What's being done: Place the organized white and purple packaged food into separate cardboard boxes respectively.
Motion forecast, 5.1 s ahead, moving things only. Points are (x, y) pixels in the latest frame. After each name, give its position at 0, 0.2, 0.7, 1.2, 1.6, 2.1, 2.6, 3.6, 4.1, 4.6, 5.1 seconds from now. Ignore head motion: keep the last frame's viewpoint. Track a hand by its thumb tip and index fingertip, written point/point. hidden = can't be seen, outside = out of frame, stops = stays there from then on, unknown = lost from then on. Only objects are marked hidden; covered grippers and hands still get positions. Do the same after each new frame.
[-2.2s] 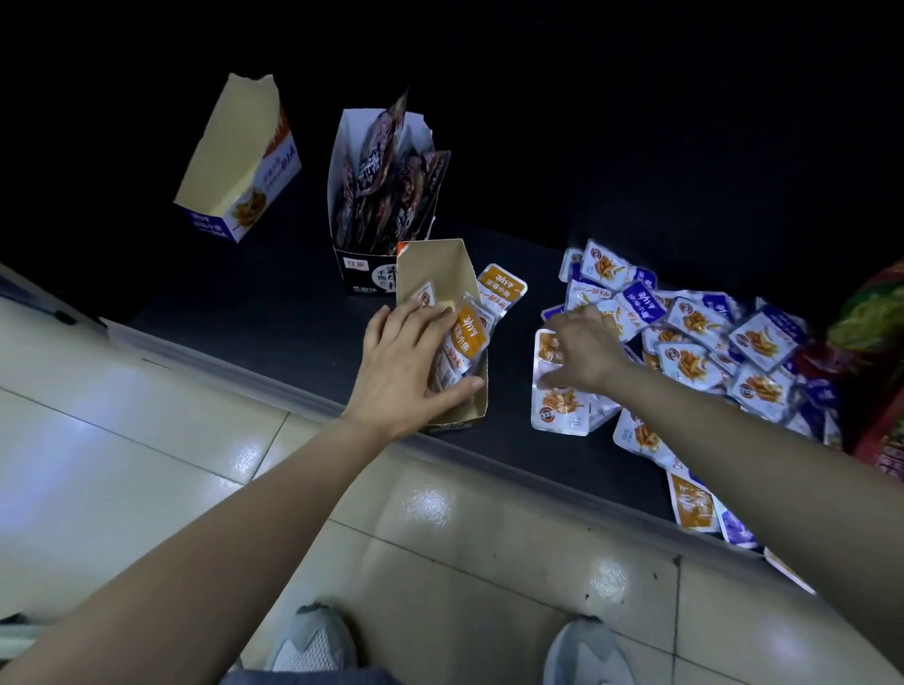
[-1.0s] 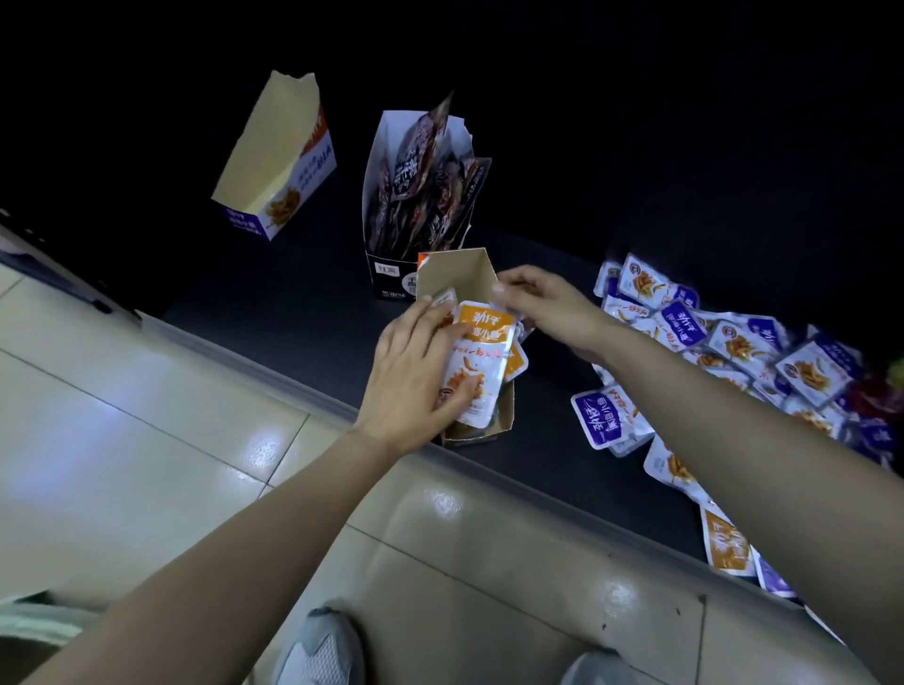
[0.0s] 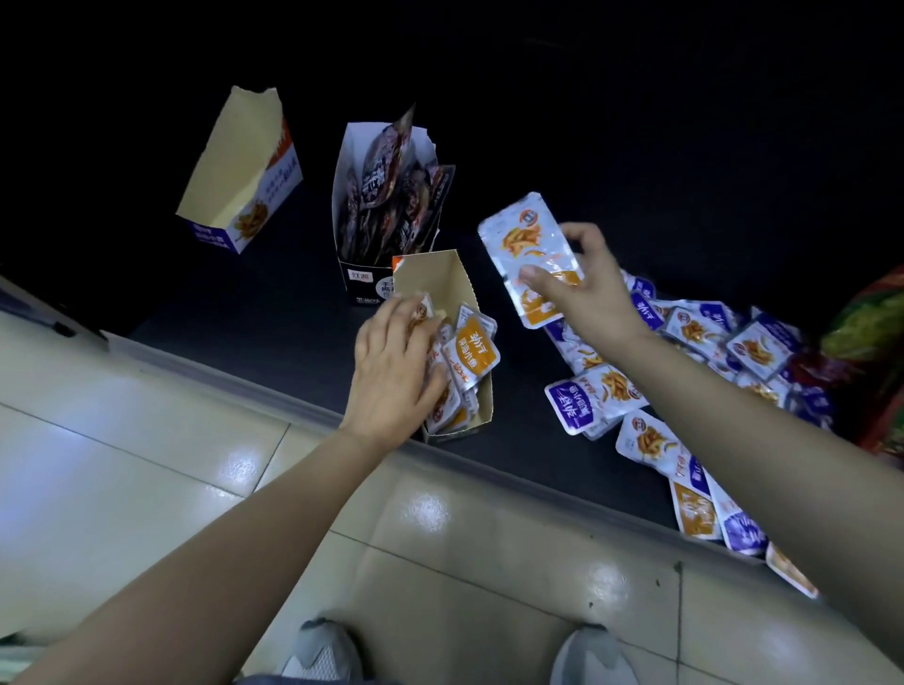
white and orange snack packet: (531, 260) (487, 301) (457, 341) hidden hidden hidden hidden hidden hidden hidden hidden
stack of white and purple snack packets: (664, 451) (664, 451) (664, 451) (664, 451) (667, 428) (725, 468) (717, 406) (622, 404) (630, 395) (644, 392) (645, 394)
left hand: (440, 357)/(433, 319) (432, 354)/(416, 304) (435, 328)/(442, 308) (623, 404)/(635, 401) (619, 423)/(633, 387) (641, 450)/(679, 409) (578, 386)/(548, 337) (577, 373)/(569, 334) (585, 385)/(585, 346) (608, 411)/(585, 383) (608, 374)/(577, 368)
right hand: (525, 273)/(549, 241) (486, 327)/(495, 272) (471, 346)/(454, 340) (665, 446)/(662, 400) (656, 456)/(672, 393) (726, 411)/(726, 379) (713, 405)/(714, 393) (623, 390)/(634, 386) (627, 393)/(650, 374) (642, 392)/(652, 371) (644, 389)/(662, 364)

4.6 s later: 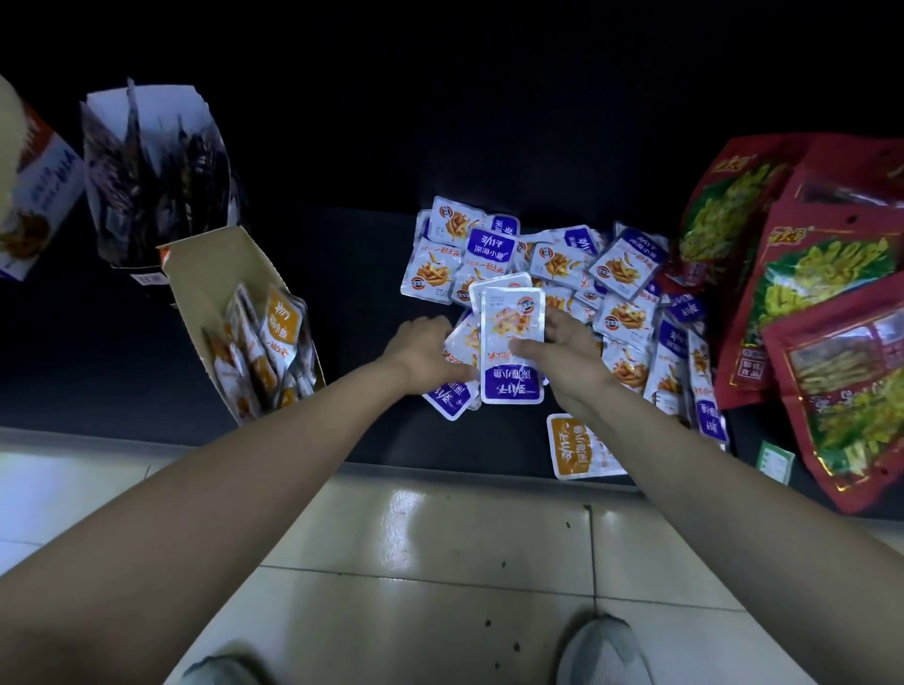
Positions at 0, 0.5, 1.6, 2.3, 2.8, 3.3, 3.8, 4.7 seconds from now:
orange-trimmed cardboard display box: (243, 328) (243, 328) (243, 328) (243, 328) (258, 337) (327, 257) (311, 214) (332, 217)
stack of white and purple snack packets: (510, 340) (514, 342) (555, 301) (478, 277) (343, 327) (393, 274) (332, 259) (151, 338)
left hand: (476, 368)/(452, 344) (469, 330)/(443, 329) (478, 286)/(447, 270) (417, 282)/(415, 295) (248, 356)/(245, 343) (336, 311)/(324, 263) (277, 298)/(292, 298) (33, 335)/outside
right hand: (507, 341)/(517, 316) (511, 337)/(528, 305) (542, 300)/(552, 290) (473, 277)/(468, 259) (335, 331)/(322, 316) (379, 282)/(379, 259) (318, 275)/(315, 245) (117, 348)/(125, 324)

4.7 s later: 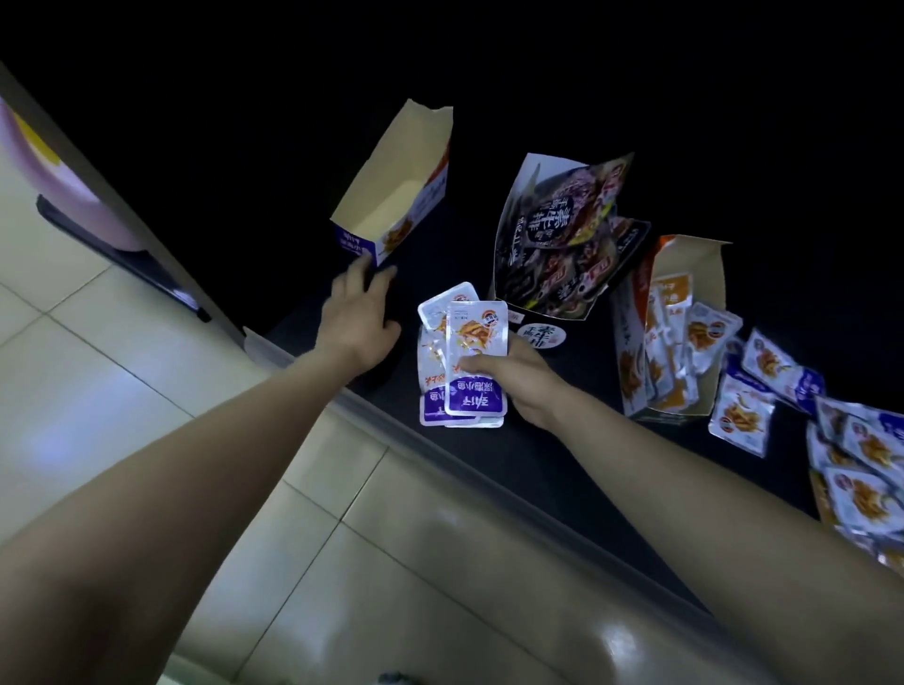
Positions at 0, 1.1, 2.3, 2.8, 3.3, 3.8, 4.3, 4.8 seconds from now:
purple-trimmed cardboard display box: (395, 186) (419, 243) (525, 406) (604, 434) (632, 425) (695, 420) stops
stack of white and purple snack packets: (463, 357) (494, 386) (749, 417) (664, 460) (674, 477) (748, 469) stops
pair of white and purple snack packets: (781, 371) (781, 371) (781, 371) (781, 371) (781, 371) (781, 371) (781, 371) (756, 394)
white and purple snack packet: (743, 412) (743, 412) (743, 412) (743, 412) (743, 412) (743, 412) (747, 417) (729, 433)
left hand: (391, 322)/(386, 264) (398, 303)/(385, 285) (522, 452)/(449, 385) (573, 455)/(546, 419) (598, 424)/(582, 384) (796, 487)/(792, 443) (763, 461)/(755, 440) (738, 457)/(732, 428)
right hand: (457, 364)/(458, 341) (486, 392)/(482, 363) (676, 393)/(684, 350) (622, 442)/(625, 393) (658, 432)/(647, 383) (824, 508)/(828, 453) (790, 419)/(792, 375) (762, 415)/(789, 368)

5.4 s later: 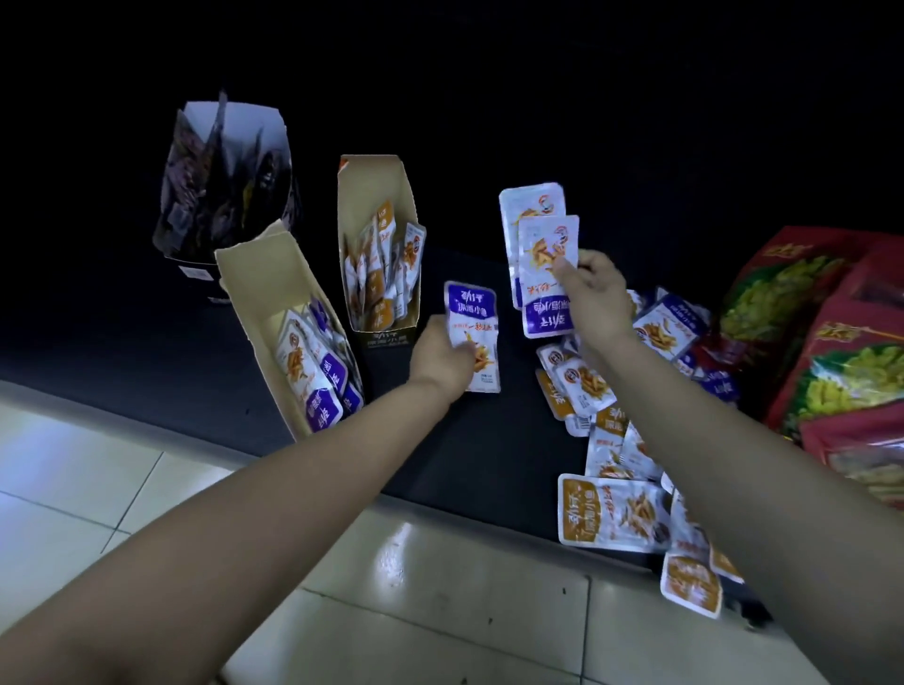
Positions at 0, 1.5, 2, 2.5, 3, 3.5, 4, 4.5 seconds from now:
purple-trimmed cardboard display box: (290, 332) (288, 340) (294, 341) (290, 344) (282, 313) stops
pair of white and purple snack packets: (540, 260) (301, 360) (309, 332) (315, 364) hidden hidden hidden hidden
bunch of white and purple snack packets: hidden hidden hidden hidden hidden (590, 346) (558, 363) (573, 354)
left hand: (465, 341)/(461, 326) (266, 347)/(247, 297) (272, 348)/(257, 308) (271, 332)/(259, 286) (568, 361)/(578, 349) (541, 379)/(544, 382) (537, 372)/(512, 318) (539, 336)/(535, 336)
right hand: (555, 260)/(556, 265) (290, 372)/(311, 314) (319, 322)/(329, 307) (316, 347)/(317, 316) (608, 420)/(623, 361) (593, 407)/(597, 363) (564, 387)/(627, 343) (598, 371)/(618, 355)

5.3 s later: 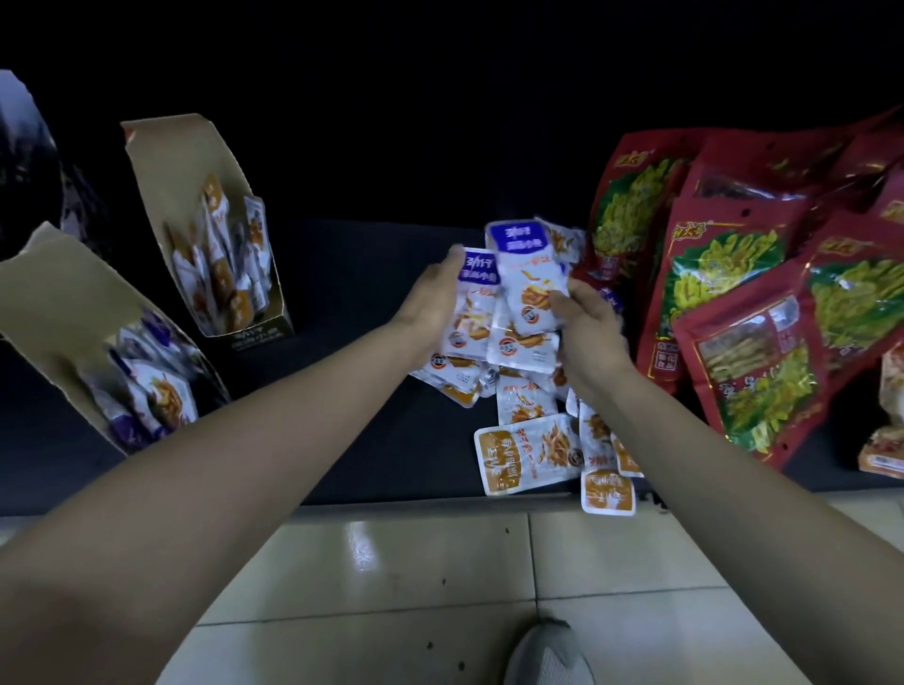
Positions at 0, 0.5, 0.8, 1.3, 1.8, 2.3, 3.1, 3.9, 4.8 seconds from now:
purple-trimmed cardboard display box: (99, 343) (99, 343) (99, 343) (99, 343) (99, 343) (99, 343) (139, 364) (95, 386) (47, 372)
bunch of white and purple snack packets: (504, 297) (393, 288) (388, 294) (432, 297) (385, 314) (341, 308) (70, 331) (44, 381) (76, 386)
white and purple snack packet: hidden (470, 320) (473, 313) (428, 325) (375, 335) hidden hidden hidden hidden
white and purple snack packet: hidden (513, 372) (513, 372) (509, 340) (506, 310) (341, 319) hidden hidden hidden
handful of white and purple snack packets: hidden hidden hidden hidden hidden hidden (376, 352) (376, 352) (416, 351)
left hand: (469, 251)/(473, 284) (408, 293)/(379, 274) (398, 302)/(375, 279) (443, 308)/(432, 303) (390, 321)/(371, 306) (329, 284)/(313, 284) (83, 387)/(43, 356) (12, 408)/outside (435, 355)/(395, 321)
right hand: (548, 299)/(538, 295) (484, 327)/(482, 291) (487, 325)/(501, 283) (454, 344)/(459, 332) (492, 300)/(509, 295) (331, 289)/(345, 264) (101, 348)/(80, 258) (45, 394)/(44, 330) (456, 389)/(453, 345)

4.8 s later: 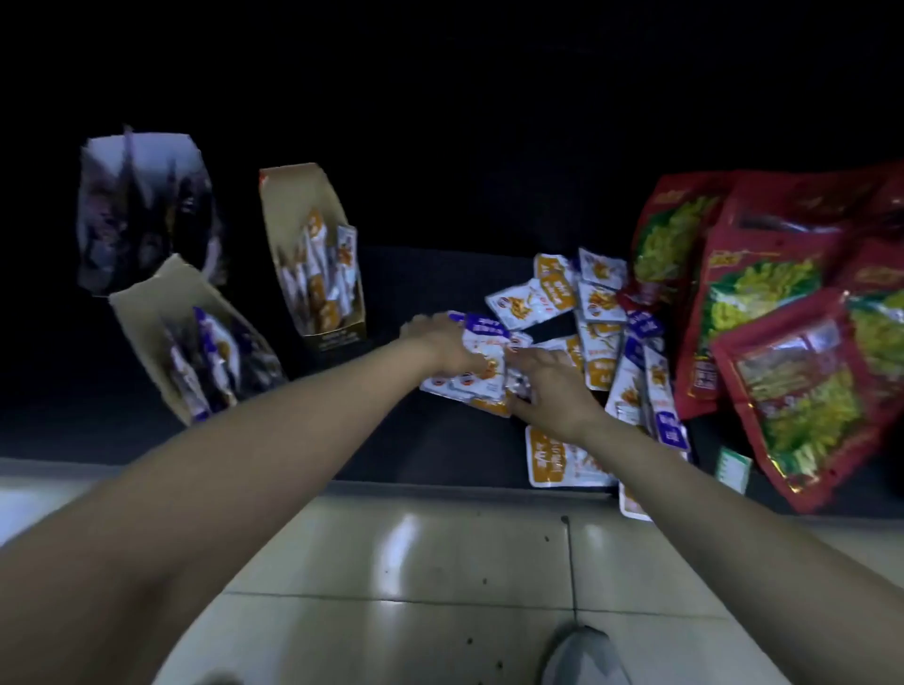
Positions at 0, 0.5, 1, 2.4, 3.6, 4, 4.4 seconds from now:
handful of white and purple snack packets: (473, 356) (427, 313) (503, 360) (456, 335) (432, 339) (438, 338) (441, 342)
white and purple snack packet: (662, 401) (662, 401) (634, 375) (543, 286) (437, 352) (443, 351) (444, 355)
white and purple snack packet: hidden hidden hidden hidden (585, 295) (571, 294) (550, 311)
left hand: (489, 361)/(454, 332) (424, 311)/(410, 305) (508, 365)/(493, 340) (454, 329)/(438, 318) (434, 339)/(420, 324) (444, 336)/(429, 322) (446, 342)/(433, 330)
right hand: (506, 394)/(503, 357) (510, 380)/(498, 354) (612, 406)/(639, 373) (569, 313)/(547, 323) (560, 333)/(589, 312) (577, 334)/(584, 341) (524, 344)/(548, 304)

